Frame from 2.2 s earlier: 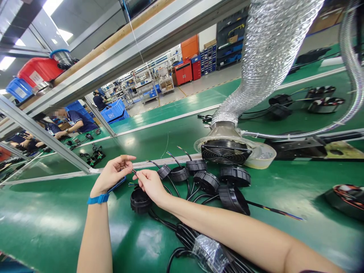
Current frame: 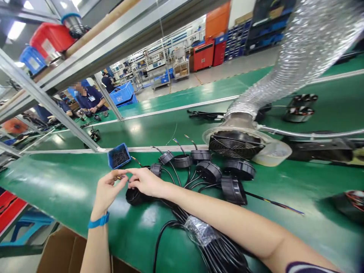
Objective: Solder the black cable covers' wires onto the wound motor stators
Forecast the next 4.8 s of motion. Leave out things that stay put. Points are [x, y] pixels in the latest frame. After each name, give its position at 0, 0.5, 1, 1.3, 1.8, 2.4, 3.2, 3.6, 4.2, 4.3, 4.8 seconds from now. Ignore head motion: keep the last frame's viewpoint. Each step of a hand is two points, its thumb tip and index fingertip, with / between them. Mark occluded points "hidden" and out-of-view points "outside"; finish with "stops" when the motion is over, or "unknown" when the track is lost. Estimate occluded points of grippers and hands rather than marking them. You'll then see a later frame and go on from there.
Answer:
black round cable cover with wires: [166, 158] [166, 158] [166, 158] [166, 158] [166, 158] [162, 157] [161, 160] [164, 164] [169, 171] stops
left hand: [127, 178]/[127, 172] [129, 179]/[121, 163] [112, 178]/[110, 173] [112, 180]/[112, 177] [113, 180]/[113, 178] [119, 156]/[119, 156] [123, 153]/[123, 154] [122, 153]/[123, 152] [126, 139]/[126, 140] [130, 138]/[129, 138] [151, 148]/[149, 146]
right hand: [131, 185]/[122, 174] [131, 182]/[124, 169] [125, 218]/[112, 200] outside outside [155, 163]/[160, 155] [162, 146]/[161, 152] [160, 146]/[156, 148] [158, 150]/[157, 154] stops

